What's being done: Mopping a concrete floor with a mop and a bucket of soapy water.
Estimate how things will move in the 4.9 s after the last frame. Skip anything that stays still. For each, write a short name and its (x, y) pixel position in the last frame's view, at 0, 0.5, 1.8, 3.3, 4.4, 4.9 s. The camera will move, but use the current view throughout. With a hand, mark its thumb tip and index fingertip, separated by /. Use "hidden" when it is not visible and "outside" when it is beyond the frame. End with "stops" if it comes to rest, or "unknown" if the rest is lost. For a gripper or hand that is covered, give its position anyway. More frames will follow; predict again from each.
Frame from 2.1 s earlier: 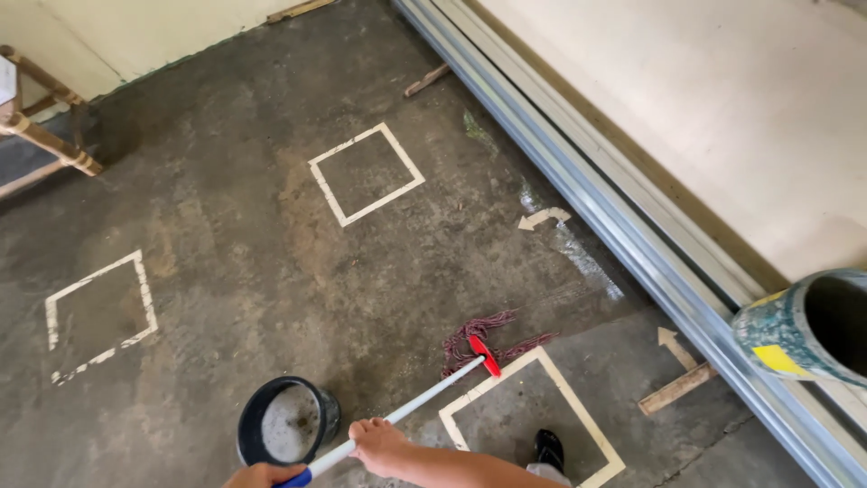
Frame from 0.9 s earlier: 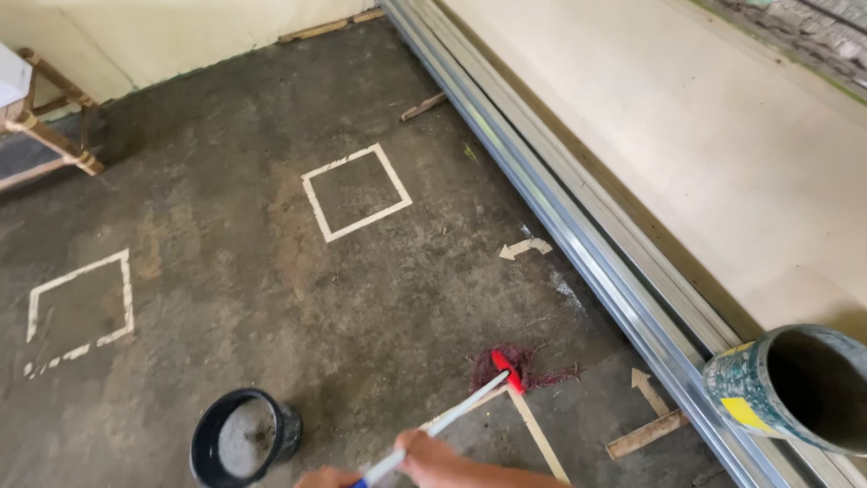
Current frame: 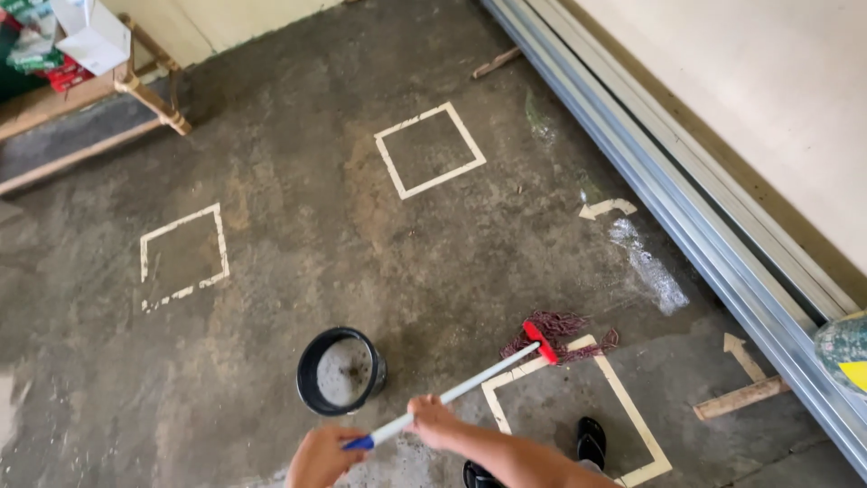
string mop with red head and pale handle: (477, 380) (624, 334) (583, 367) (471, 428) (543, 402) (516, 439)
left hand: (369, 458)/(372, 438) (551, 387)/(545, 378) (498, 438)/(496, 427) outside (463, 476)/(463, 463) outside
right hand: (412, 429)/(417, 418) (561, 370)/(569, 354) (522, 416)/(525, 415) (417, 475)/(419, 472) (492, 442)/(496, 435) outside

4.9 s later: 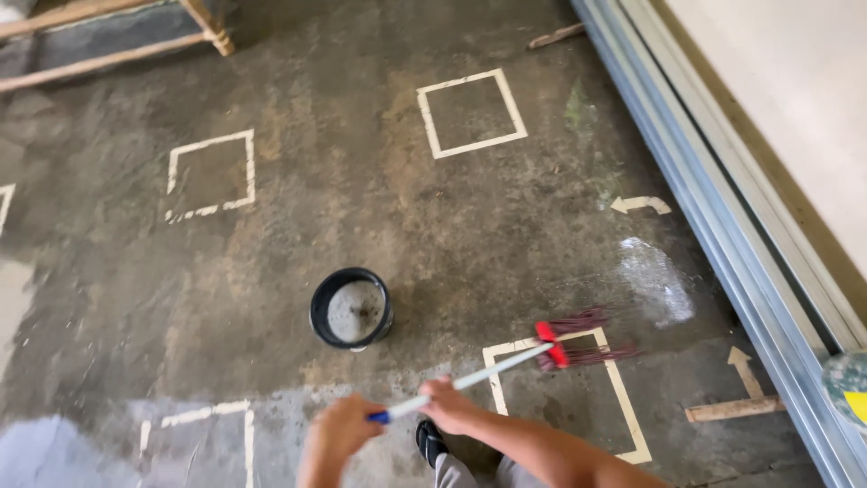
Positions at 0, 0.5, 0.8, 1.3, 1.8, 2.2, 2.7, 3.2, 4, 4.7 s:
string mop with red head and pale handle: (490, 371) (561, 369) (506, 376) (390, 397) (413, 397) (348, 428) (459, 392) (307, 437) (274, 444) (393, 412)
left hand: (386, 431)/(387, 415) (473, 416)/(468, 407) (406, 435)/(403, 430) (281, 452)/(281, 447) (296, 466)/(297, 455) outside/(224, 480) (352, 459)/(349, 450) outside outside (291, 484)/(288, 482)
right hand: (424, 410)/(425, 413) (498, 397)/(502, 391) (449, 410)/(449, 406) (348, 423)/(347, 413) (360, 431)/(364, 428) (298, 460)/(301, 454) (411, 426)/(411, 423) (273, 472)/(271, 469) (234, 479)/(239, 461) (361, 440)/(363, 437)

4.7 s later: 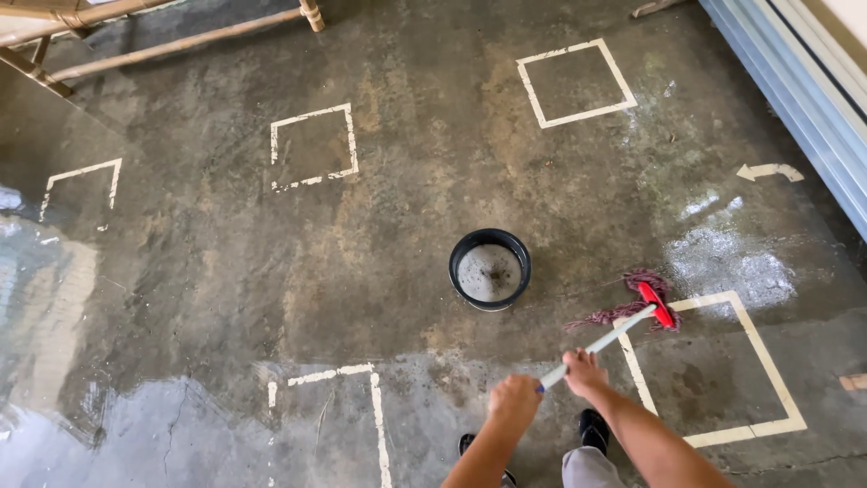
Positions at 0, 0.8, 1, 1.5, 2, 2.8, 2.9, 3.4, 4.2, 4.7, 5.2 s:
string mop with red head and pale handle: (610, 338) (473, 377) (555, 346) (454, 378) (482, 360) (274, 412) (277, 413) (461, 375) (362, 384) (426, 368) (162, 416)
left hand: (533, 394)/(525, 394) (378, 437)/(374, 428) (482, 398)/(474, 397) (364, 460)/(357, 451) (394, 414)/(390, 405) outside outside (361, 442)/(363, 433) (259, 441)/(257, 441) (319, 438)/(320, 433) outside
right hand: (556, 371)/(556, 368) (419, 416)/(423, 411) (510, 378)/(511, 369) (403, 428)/(405, 421) (433, 392)/(436, 383) (236, 458)/(240, 459) (237, 460)/(241, 456) (428, 403)/(428, 394) (334, 412)/(338, 412) (386, 410)/(389, 390) (125, 462)/(134, 453)

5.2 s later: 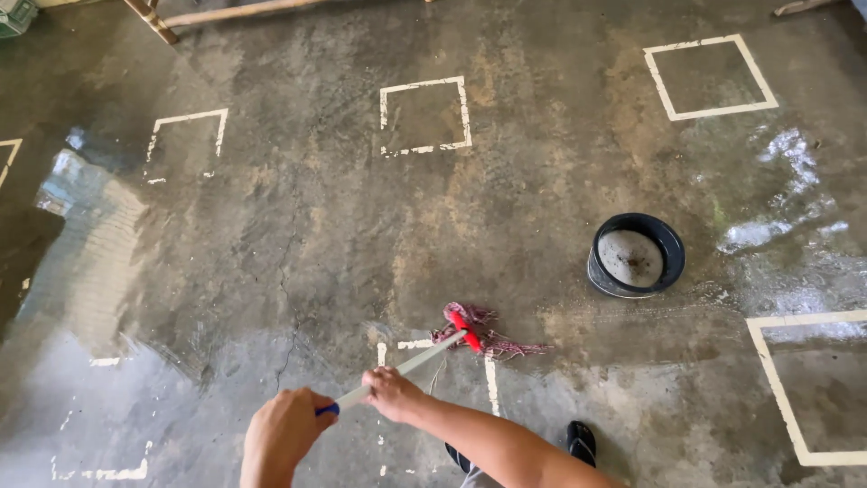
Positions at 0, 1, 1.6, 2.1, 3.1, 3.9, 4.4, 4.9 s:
string mop with red head and pale handle: (419, 359) (356, 368) (556, 360) (341, 393) (371, 349) (390, 363) (335, 380) (401, 384)
left hand: (339, 417)/(334, 411) (267, 446)/(265, 439) (477, 422)/(473, 418) (288, 482)/(277, 482) (262, 440)/(263, 429) (301, 411)/(296, 410) (211, 441)/(212, 433) (309, 439)/(301, 437)
right hand: (368, 400)/(373, 392) (295, 417)/(314, 417) (490, 393)/(507, 398) (298, 452)/(314, 450) (310, 408)/(324, 408) (341, 386)/(350, 392) (282, 412)/(290, 416) (353, 410)/(352, 411)

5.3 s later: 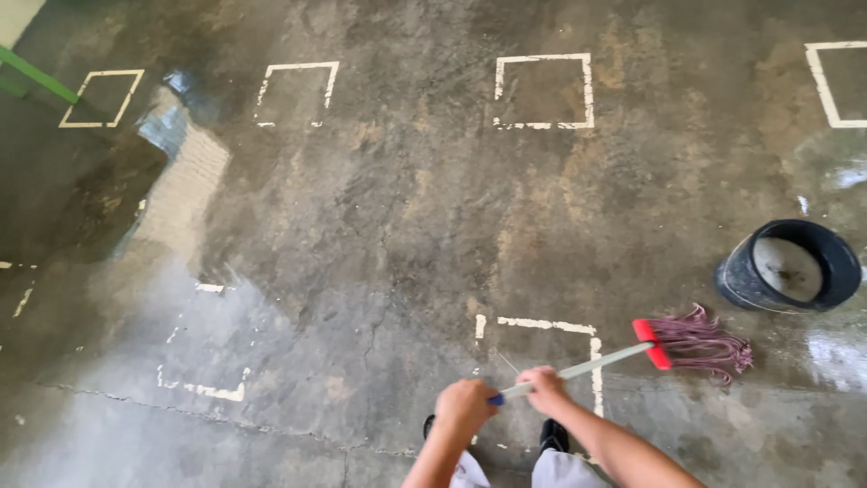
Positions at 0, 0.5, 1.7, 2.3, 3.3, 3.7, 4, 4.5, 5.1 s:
string mop with red head and pale handle: (596, 363) (351, 372) (324, 349) (473, 292) (348, 295) (366, 287) (220, 289) (326, 282) (221, 288)
left hand: (493, 412)/(493, 402) (246, 427)/(247, 417) (246, 406)/(242, 404) (382, 332)/(385, 325) (257, 325)/(257, 320) (251, 339)/(255, 331) (128, 344)/(130, 339) (229, 315)/(229, 311) (79, 341)/(88, 327)
right hand: (527, 388)/(520, 384) (297, 401)/(296, 401) (291, 385)/(285, 384) (432, 324)/(434, 308) (325, 317)/(326, 311) (334, 330)/(328, 316) (197, 329)/(204, 320) (302, 314)/(308, 310) (188, 331)/(191, 329)

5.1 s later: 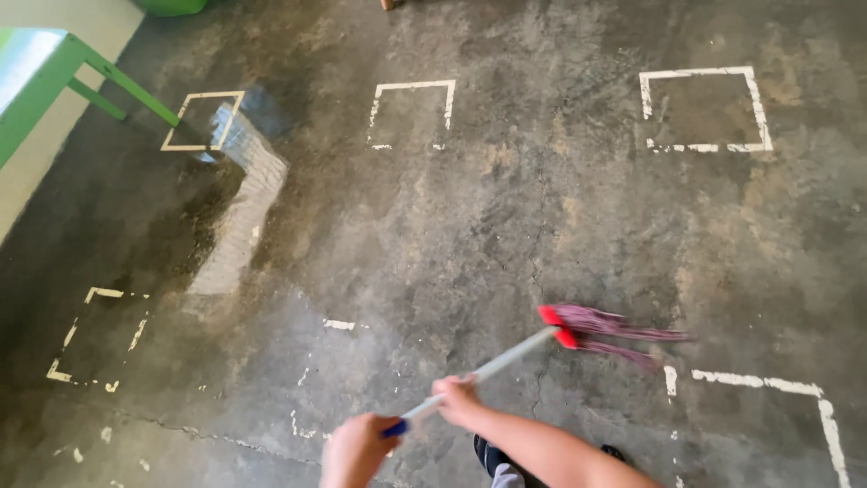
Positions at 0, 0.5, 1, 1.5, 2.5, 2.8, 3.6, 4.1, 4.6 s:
string mop with red head and pale handle: (499, 363) (428, 366) (640, 441) (407, 386) (580, 424) (424, 408) (524, 391) (307, 378) (521, 391)
left hand: (401, 440)/(399, 420) (332, 407)/(330, 399) (507, 452)/(515, 438) (310, 458)/(309, 442) (471, 473)/(471, 457) (339, 459)/(325, 458) (408, 426)/(404, 414) (176, 414)/(175, 403) (400, 396)/(400, 383)
right hand: (435, 403)/(439, 401) (376, 390)/(382, 390) (560, 431)/(564, 430) (353, 426)/(362, 421) (509, 442)/(509, 437) (365, 440)/(385, 439) (467, 407)/(465, 405) (269, 401)/(276, 398) (472, 398)/(481, 392)

